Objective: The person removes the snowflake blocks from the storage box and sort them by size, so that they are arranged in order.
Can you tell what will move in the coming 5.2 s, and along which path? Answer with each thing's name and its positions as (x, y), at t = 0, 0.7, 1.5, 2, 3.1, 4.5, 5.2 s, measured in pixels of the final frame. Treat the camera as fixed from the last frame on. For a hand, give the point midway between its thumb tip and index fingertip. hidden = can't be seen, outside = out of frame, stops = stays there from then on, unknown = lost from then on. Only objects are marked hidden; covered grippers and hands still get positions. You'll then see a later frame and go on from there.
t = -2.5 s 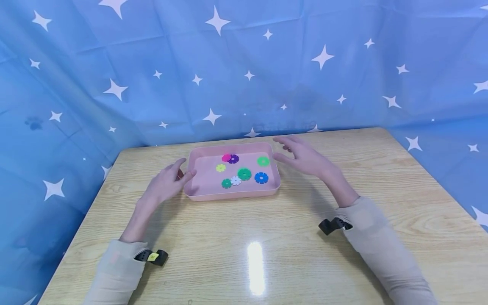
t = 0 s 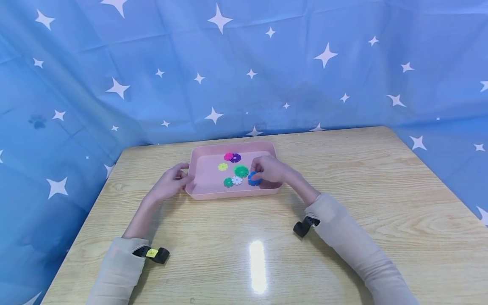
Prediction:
blue snowflake block: (254, 179) (260, 157) (282, 142) (287, 150) (283, 159) stops
right hand: (261, 178) (269, 157) (293, 140) (299, 148) (297, 156) (276, 143) (263, 155)

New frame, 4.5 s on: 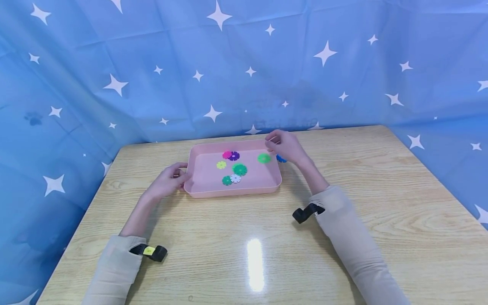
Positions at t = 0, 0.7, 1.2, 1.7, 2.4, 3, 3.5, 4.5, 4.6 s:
light green snowflake block: (265, 158) (257, 163) (251, 167) (250, 163) (250, 169) (247, 167) (252, 158) (279, 146) (282, 145)
right hand: (275, 141) (262, 154) (256, 159) (258, 161) (258, 168) (257, 168) (262, 159) (289, 143) (292, 143)

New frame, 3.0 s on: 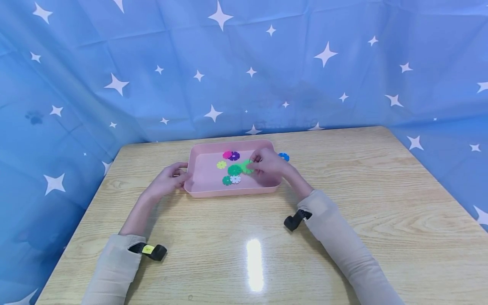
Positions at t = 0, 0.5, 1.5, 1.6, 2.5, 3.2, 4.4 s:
light green snowflake block: (247, 167) (253, 158) (279, 146) (282, 146) (296, 154) (293, 157) (294, 158)
right hand: (257, 168) (262, 160) (290, 143) (292, 143) (308, 152) (306, 155) (292, 141)

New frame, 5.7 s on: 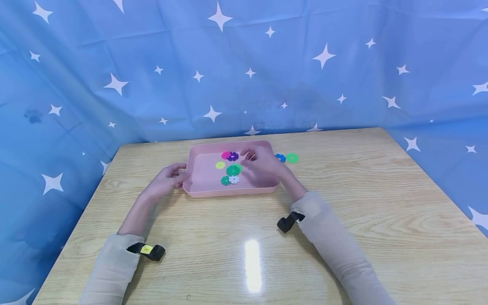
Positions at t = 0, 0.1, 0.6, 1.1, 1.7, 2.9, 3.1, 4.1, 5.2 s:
large dark green snowflake block: (233, 170) (233, 170) (233, 170) (233, 171) (238, 164) (284, 142) (293, 143) (306, 155) (304, 158)
right hand: (250, 160) (248, 161) (242, 170) (243, 171) (247, 166) (293, 141) (302, 141) (315, 152) (312, 148)

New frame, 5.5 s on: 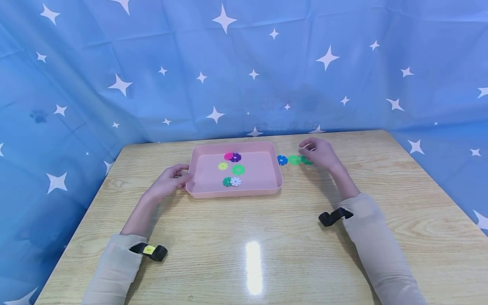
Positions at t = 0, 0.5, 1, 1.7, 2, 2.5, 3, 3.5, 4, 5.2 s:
light green snowflake block: (238, 169) (238, 169) (238, 169) (238, 169) (238, 169) (238, 169) (238, 171) (244, 162) (263, 150) (315, 148)
right hand: (309, 148) (292, 149) (273, 158) (254, 163) (249, 165) (248, 171) (250, 170) (256, 163) (274, 147) (327, 146)

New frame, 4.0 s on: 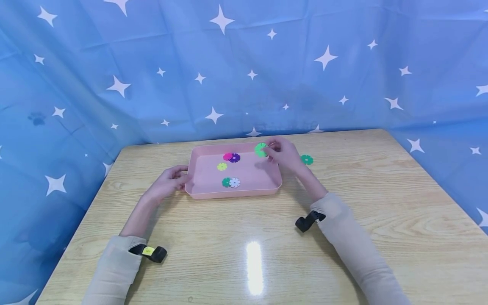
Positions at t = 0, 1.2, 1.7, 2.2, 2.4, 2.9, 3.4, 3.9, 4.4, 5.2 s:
light green snowflake block: (262, 150) (313, 148) (323, 156) (320, 159) stops
right hand: (273, 147) (326, 146) (335, 153) (333, 157) (333, 157) (330, 153) (307, 148) (277, 150) (259, 153) (245, 162)

